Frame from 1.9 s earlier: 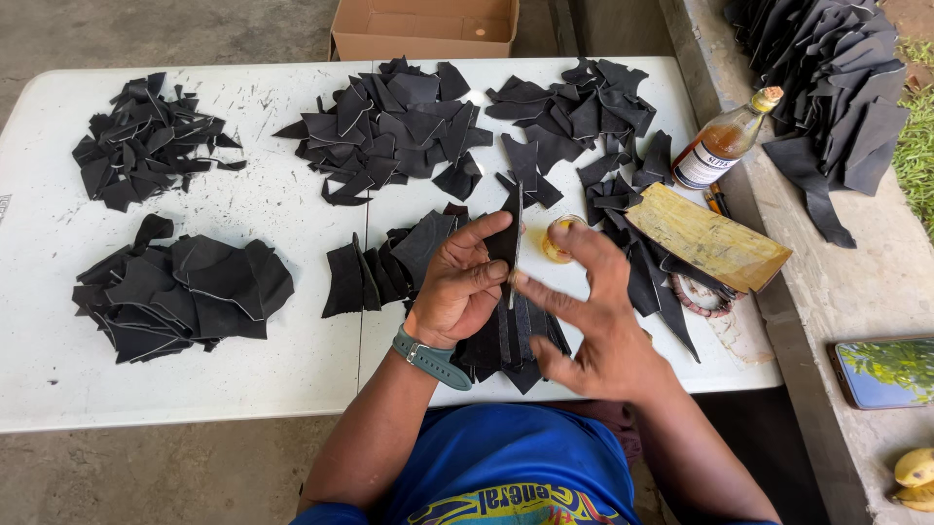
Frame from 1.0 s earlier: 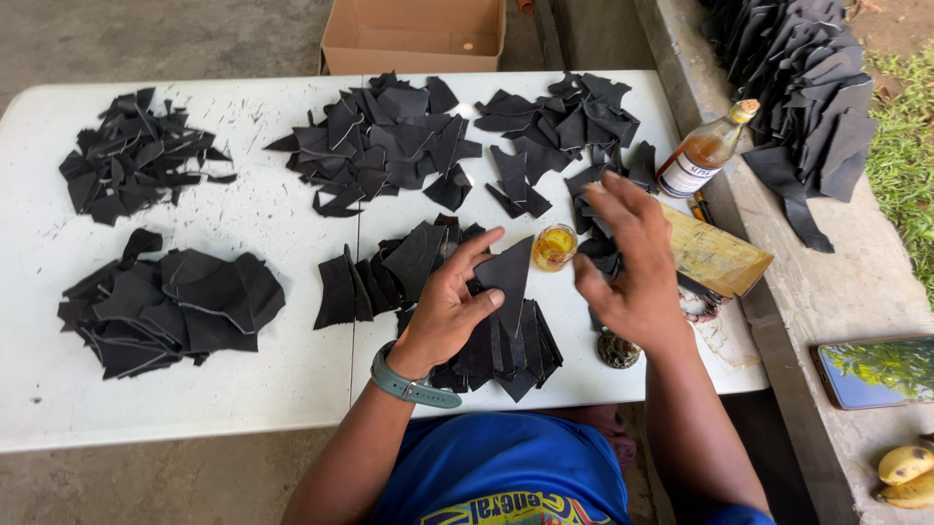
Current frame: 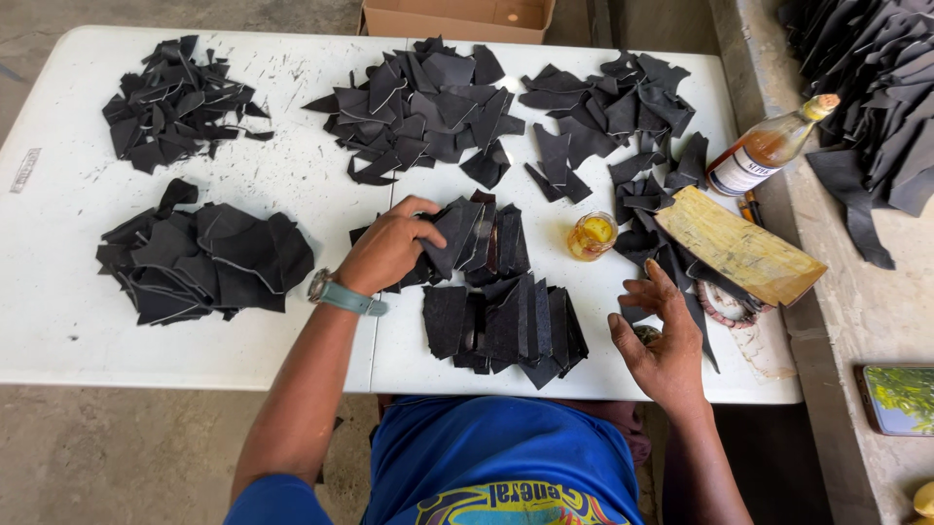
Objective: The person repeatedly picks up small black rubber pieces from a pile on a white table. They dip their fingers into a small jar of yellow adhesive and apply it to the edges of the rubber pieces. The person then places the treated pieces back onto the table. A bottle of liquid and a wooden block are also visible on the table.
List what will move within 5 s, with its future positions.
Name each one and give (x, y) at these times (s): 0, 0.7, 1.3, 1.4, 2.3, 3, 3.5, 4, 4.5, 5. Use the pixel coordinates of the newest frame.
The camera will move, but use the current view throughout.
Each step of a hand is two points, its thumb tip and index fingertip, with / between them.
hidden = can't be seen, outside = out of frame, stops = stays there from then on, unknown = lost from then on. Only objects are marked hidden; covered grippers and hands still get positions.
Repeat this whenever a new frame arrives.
long tapered black rubber piece: (552, 152) (563, 145) (563, 123) (551, 136) (526, 205) (558, 278) (566, 281) (557, 270) (565, 269) (566, 265)
left hand: (415, 246)/(440, 245) (546, 154)/(566, 122) (566, 160)/(561, 126) (557, 166)/(554, 140) (532, 214)/(524, 178) (548, 270)/(552, 233) (555, 275)/(561, 237) (546, 265)/(553, 223) (548, 275)/(554, 237) (557, 272)/(565, 231)
right hand: (611, 319)/(651, 262) (600, 254)/(610, 224) (591, 260)/(594, 235) (588, 263)/(588, 238) (586, 263)/(594, 229) (655, 335)/(604, 244) (634, 330)/(624, 256) (574, 324)/(577, 255) (612, 343)/(617, 273) (573, 306)/(584, 228)

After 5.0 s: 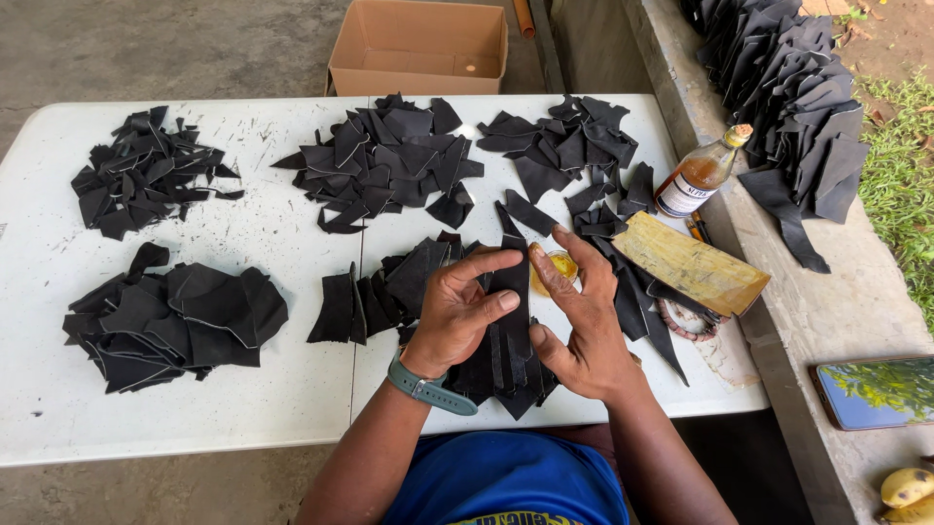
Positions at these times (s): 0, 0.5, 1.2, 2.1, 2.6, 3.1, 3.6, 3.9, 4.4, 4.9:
long tapered black rubber piece: (512, 292) (482, 280) (493, 277) (492, 268) (490, 269) (510, 297) (511, 303) (511, 301) (509, 286) (506, 284)
left hand: (514, 299)/(518, 259) (484, 294)/(481, 250) (499, 303)/(495, 260) (505, 301)/(497, 238) (490, 300)/(488, 235) (500, 322)/(509, 259) (499, 329)/(514, 268) (499, 327)/(514, 270) (502, 314)/(515, 249) (504, 307)/(510, 242)
right hand: (531, 330)/(534, 255) (561, 291)/(555, 262) (583, 343)/(555, 277) (547, 370)/(528, 296) (552, 406)/(540, 366) (541, 342)/(530, 293) (545, 322)/(536, 270) (556, 320)/(556, 260) (533, 362)/(520, 315) (537, 394)/(521, 348)

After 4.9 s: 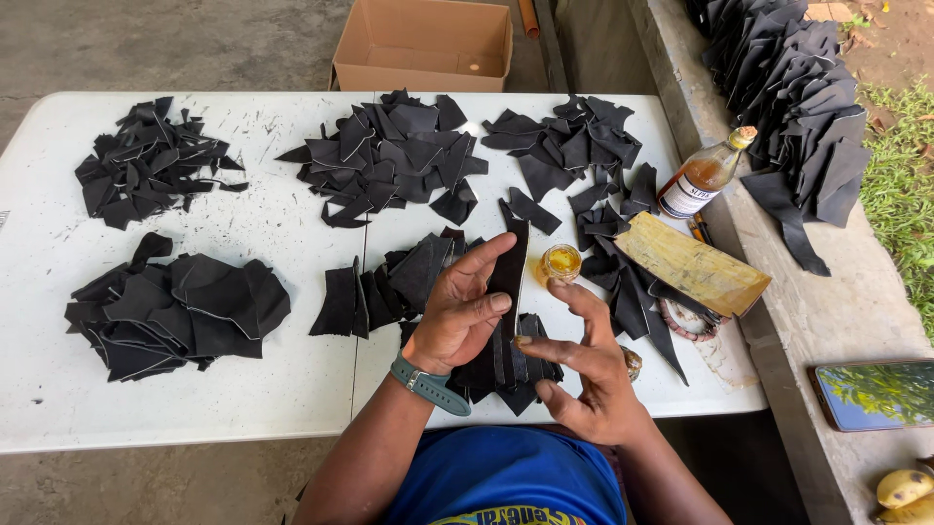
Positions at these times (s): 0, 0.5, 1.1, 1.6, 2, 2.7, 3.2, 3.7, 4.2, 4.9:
long tapered black rubber piece: (509, 277) (497, 280) (512, 304) (449, 299) (464, 323) (469, 370) stops
short black rubber strip: (534, 211) (534, 211) (534, 211) (534, 211) (528, 197) (497, 248) (485, 278) (495, 288) (489, 277) (514, 309)
left hand: (507, 300)/(514, 236) (493, 292)/(474, 232) (507, 296)/(507, 285) (436, 308)/(440, 306) (457, 339)/(459, 342) (502, 250)/(501, 234) (448, 237)/(499, 258) (459, 243)/(494, 277) (493, 282)/(486, 238) (508, 308)/(516, 264)
right hand: (538, 387)/(523, 341) (590, 370)/(593, 322) (561, 354)/(555, 308) (586, 218)/(601, 162) (550, 223)/(557, 161) (541, 265)/(565, 199) (552, 281)/(552, 256) (553, 285)/(553, 256) (611, 317)/(611, 257) (545, 338)/(544, 278)

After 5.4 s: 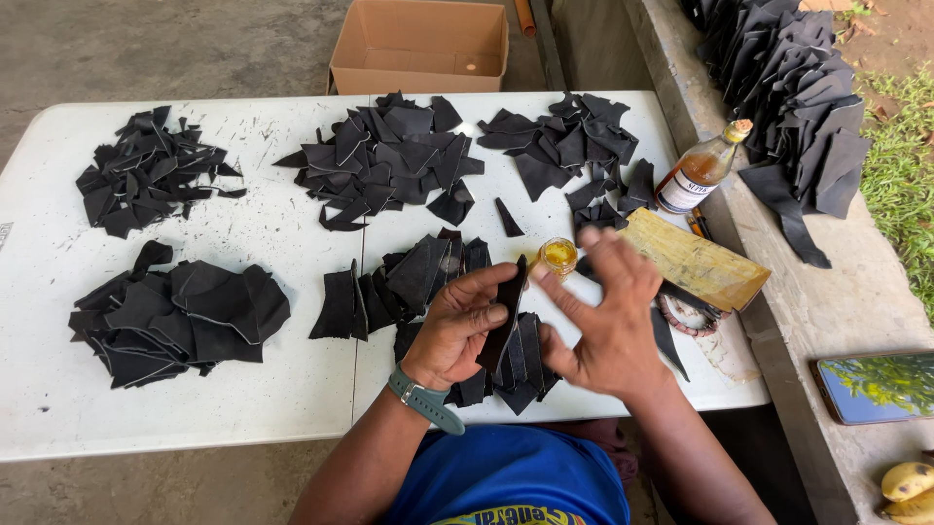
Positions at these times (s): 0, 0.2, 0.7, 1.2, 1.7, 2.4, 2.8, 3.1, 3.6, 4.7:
short black rubber strip: (504, 312) (502, 310) (500, 299) (507, 293) (506, 303) (501, 293) (502, 307) (502, 311) (513, 315) (458, 354)
left hand: (501, 311)/(511, 267) (499, 311)/(510, 266) (496, 297)/(504, 261) (500, 319)/(516, 254) (499, 327)/(517, 261) (494, 315)/(508, 253) (492, 332)/(512, 267) (504, 326)/(506, 269) (473, 287)/(499, 265) (424, 289)/(423, 285)
right hand: (543, 326)/(536, 272) (537, 350)/(522, 307) (530, 410)/(508, 359) (533, 361)/(521, 312) (544, 382)/(533, 324) (527, 413)/(506, 361) (537, 354)/(533, 298) (586, 312)/(590, 259) (592, 331)/(603, 281) (599, 320)/(603, 283)

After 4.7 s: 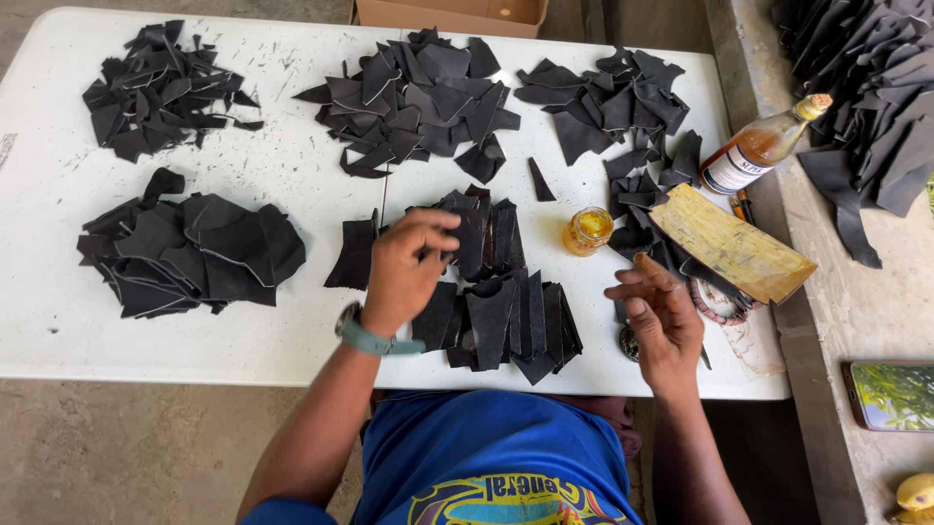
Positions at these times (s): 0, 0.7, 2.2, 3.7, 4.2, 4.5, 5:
wide flared black rubber piece: (579, 137) (576, 129) (522, 224) (538, 250) (542, 255) stops
left hand: (450, 250)/(451, 246) (423, 223)/(441, 215) (517, 237)/(524, 220) (531, 269)/(545, 224) (532, 269)/(546, 223) (528, 273)/(544, 226) (524, 272)/(543, 225)
right hand: (632, 303)/(641, 265) (588, 155)/(594, 81) (591, 235)/(598, 203) (605, 305)/(631, 237) (576, 299)/(581, 234) (574, 290)/(581, 231) (563, 312)/(555, 259)

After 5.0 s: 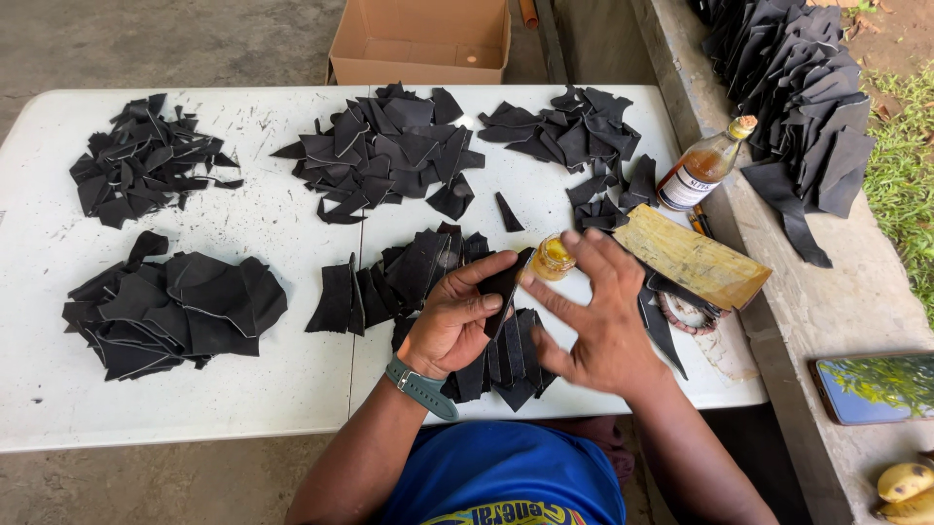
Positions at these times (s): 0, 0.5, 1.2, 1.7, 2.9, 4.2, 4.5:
wide flared black rubber piece: (505, 289) (511, 275) (507, 278) (503, 279) (506, 303) (502, 304) (487, 281)
left hand: (495, 302)/(509, 257) (499, 299)/(514, 249) (507, 304)/(511, 260) (508, 304)/(510, 258) (492, 318)/(510, 271) (491, 319)/(505, 273) (497, 302)/(481, 243)
right hand: (536, 337)/(521, 287) (533, 354)/(518, 312) (542, 363)/(526, 322) (543, 345)/(547, 271) (564, 300)/(565, 240) (562, 304)/(558, 244) (526, 405)/(511, 363)

